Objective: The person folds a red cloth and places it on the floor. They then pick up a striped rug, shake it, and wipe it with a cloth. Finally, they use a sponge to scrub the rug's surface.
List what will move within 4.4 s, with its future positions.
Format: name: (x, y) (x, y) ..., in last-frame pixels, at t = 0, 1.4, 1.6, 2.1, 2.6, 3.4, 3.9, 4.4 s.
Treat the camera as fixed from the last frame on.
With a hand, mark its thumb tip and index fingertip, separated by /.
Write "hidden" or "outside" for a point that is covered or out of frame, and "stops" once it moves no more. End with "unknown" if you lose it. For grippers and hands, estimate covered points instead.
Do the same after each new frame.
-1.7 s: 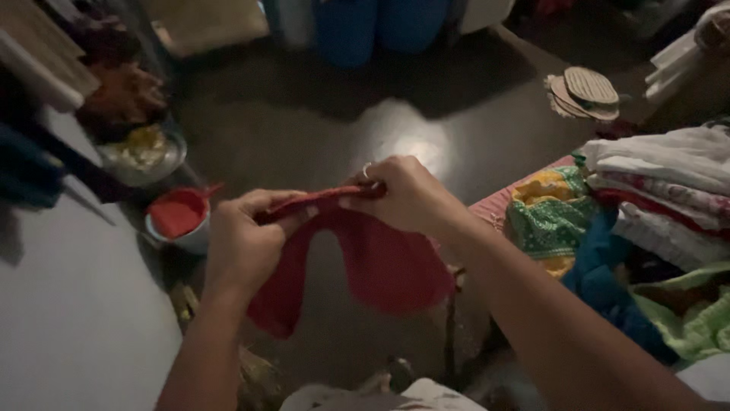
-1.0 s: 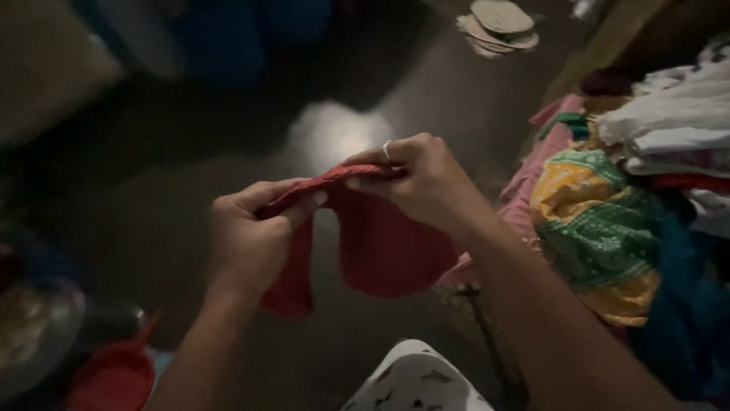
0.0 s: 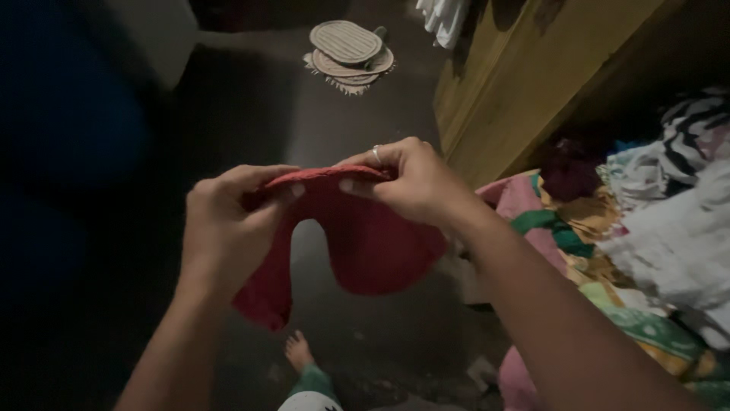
red oval cloth mat: (342, 223) outside outside outside outside outside outside outside
left hand: (292, 194)/(293, 178) outside outside outside outside outside outside outside
right hand: (346, 188)/(335, 170) outside outside outside outside outside outside outside

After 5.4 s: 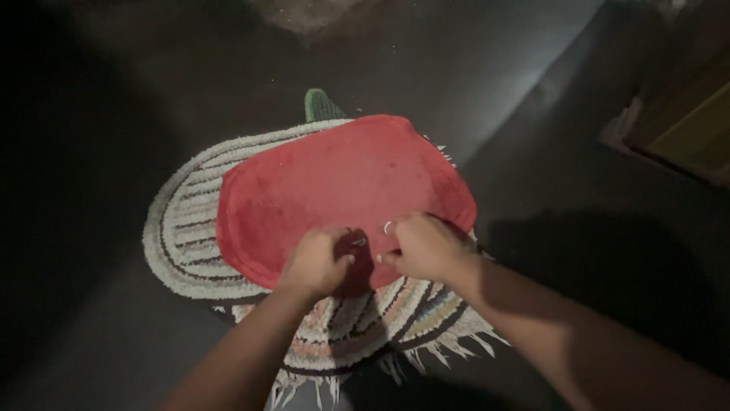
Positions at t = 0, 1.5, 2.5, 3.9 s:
red oval cloth mat: (344, 194) (347, 198) (482, 183) (504, 257)
left hand: (348, 260)/(352, 234) (305, 292)/(302, 237) (385, 251)/(419, 238) (405, 250)/(403, 229)
right hand: (384, 260)/(388, 236) (381, 253)/(379, 247) (577, 233)/(560, 234) (502, 214)/(485, 193)

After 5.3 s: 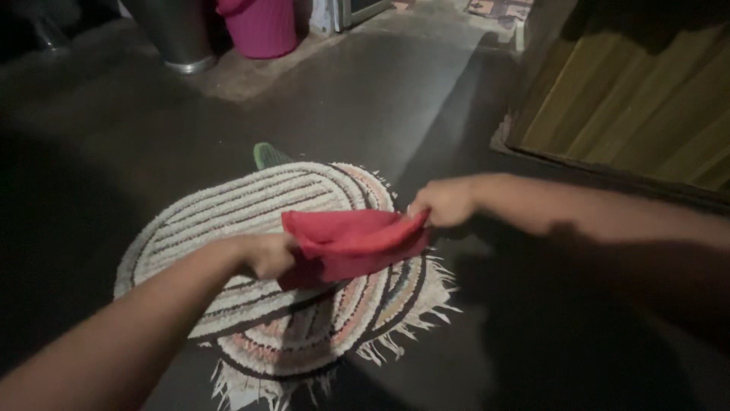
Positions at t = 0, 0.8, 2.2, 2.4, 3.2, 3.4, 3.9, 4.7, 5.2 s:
red oval cloth mat: (354, 242) (390, 219) (351, 216) (386, 207) (411, 323) (410, 335) (454, 302) (458, 313) (483, 296)
left hand: (283, 259)/(307, 260) (386, 291)/(348, 243) (336, 275)/(312, 218) (334, 237)/(336, 202) (349, 325)/(353, 321) (376, 313)/(374, 316) (393, 335)/(391, 318) (385, 293)/(393, 286) (422, 282)/(404, 273)
right hand: (429, 232)/(418, 235) (438, 178)/(435, 167) (418, 230)/(404, 220) (425, 200)/(412, 201) (509, 276)/(496, 285) (524, 252)/(473, 254) (479, 278)/(462, 270) (514, 254)/(496, 257) (498, 248)/(482, 237)

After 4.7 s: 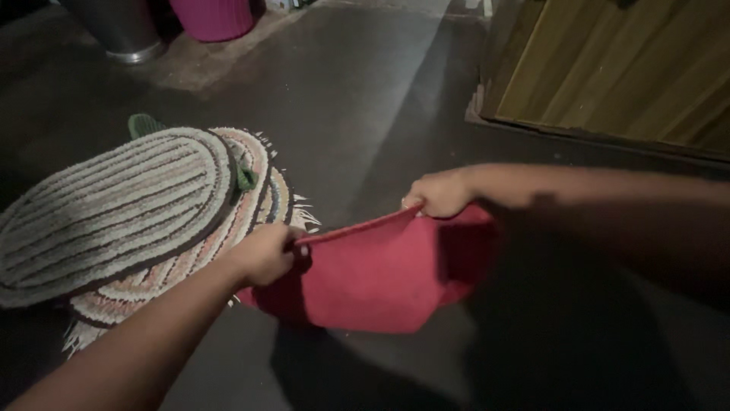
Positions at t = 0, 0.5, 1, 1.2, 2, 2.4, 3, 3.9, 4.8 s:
red oval cloth mat: (367, 274) (366, 256) (344, 211) (353, 260) (380, 222) (388, 230) (371, 206) (331, 253) (316, 199)
left hand: (294, 258)/(307, 253) (308, 245)/(299, 238) (285, 260)/(292, 257) (308, 242)/(304, 235) (272, 171)/(266, 161) (291, 183)/(287, 159) (312, 210)/(304, 164) (295, 207)/(290, 195) (215, 183)/(233, 143)
right hand: (423, 218)/(411, 222) (373, 211)/(368, 203) (423, 238)/(397, 238) (380, 248)/(342, 197) (408, 180)/(409, 180) (400, 160)/(392, 158) (362, 90)/(359, 95) (313, 170)/(302, 145) (372, 106)/(320, 98)

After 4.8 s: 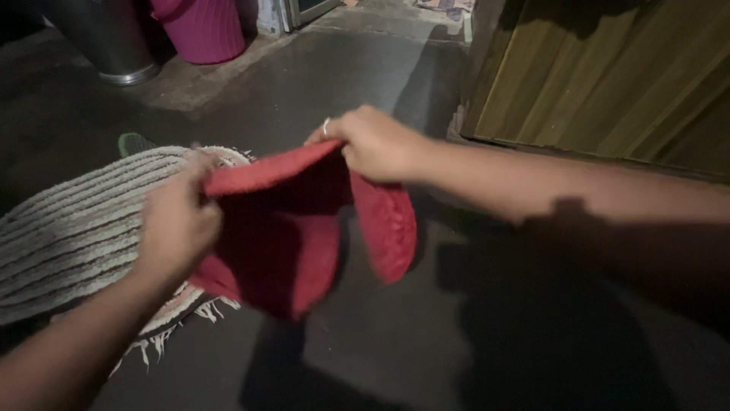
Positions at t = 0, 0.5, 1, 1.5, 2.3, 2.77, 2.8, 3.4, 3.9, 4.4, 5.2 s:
red oval cloth mat: (302, 223) (331, 320) (317, 273) (293, 289) (328, 245) (308, 151) (318, 163) (311, 277) (318, 265) (304, 277) (406, 342)
left hand: (204, 208)/(223, 170) (264, 307)/(280, 306) (244, 251)/(266, 223) (279, 238)/(289, 225) (285, 218)/(289, 197) (254, 170)/(266, 142) (259, 175)/(271, 150) (271, 250)/(259, 251) (248, 215)/(259, 214) (241, 217)/(257, 217) (329, 306)/(306, 311)
right hand: (354, 137)/(306, 129) (380, 256)/(357, 266) (379, 213)/(350, 216) (336, 249)/(314, 209) (371, 177)/(337, 156) (406, 129)/(382, 125) (407, 150)/(387, 149) (378, 216)/(370, 219) (377, 259)/(373, 261) (381, 212)/(380, 214) (411, 273)/(417, 274)

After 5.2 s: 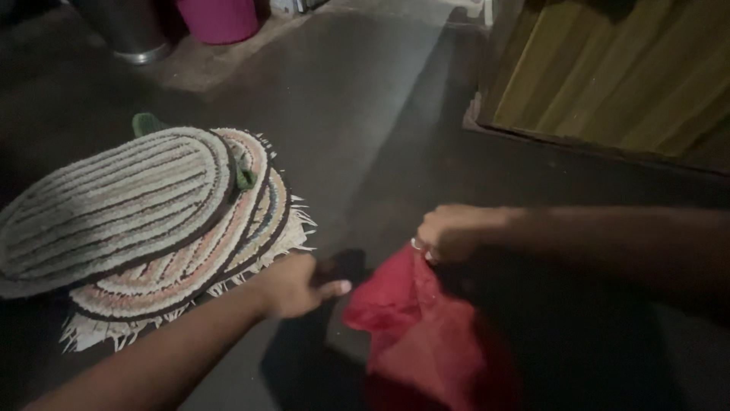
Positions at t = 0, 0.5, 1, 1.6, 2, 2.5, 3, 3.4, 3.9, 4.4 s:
red oval cloth mat: (428, 337) (396, 325) (370, 274) (428, 294) (471, 243) stops
left hand: (344, 293)/(321, 297) (341, 260)/(355, 238) (252, 241)/(249, 236) (396, 266)/(386, 208) (412, 328)/(400, 275) (442, 315)/(423, 262) (319, 253)/(318, 249) (216, 278)/(217, 263) (177, 302)/(174, 286) (221, 252)/(214, 249)
right hand: (429, 262)/(435, 263) (407, 269)/(394, 266) (447, 228)/(441, 238) (509, 236)/(484, 195) (457, 330)/(426, 271) (484, 319)/(443, 259) (451, 285)/(427, 251) (304, 278)/(296, 248) (270, 296)/(265, 267) (259, 259)/(270, 247)

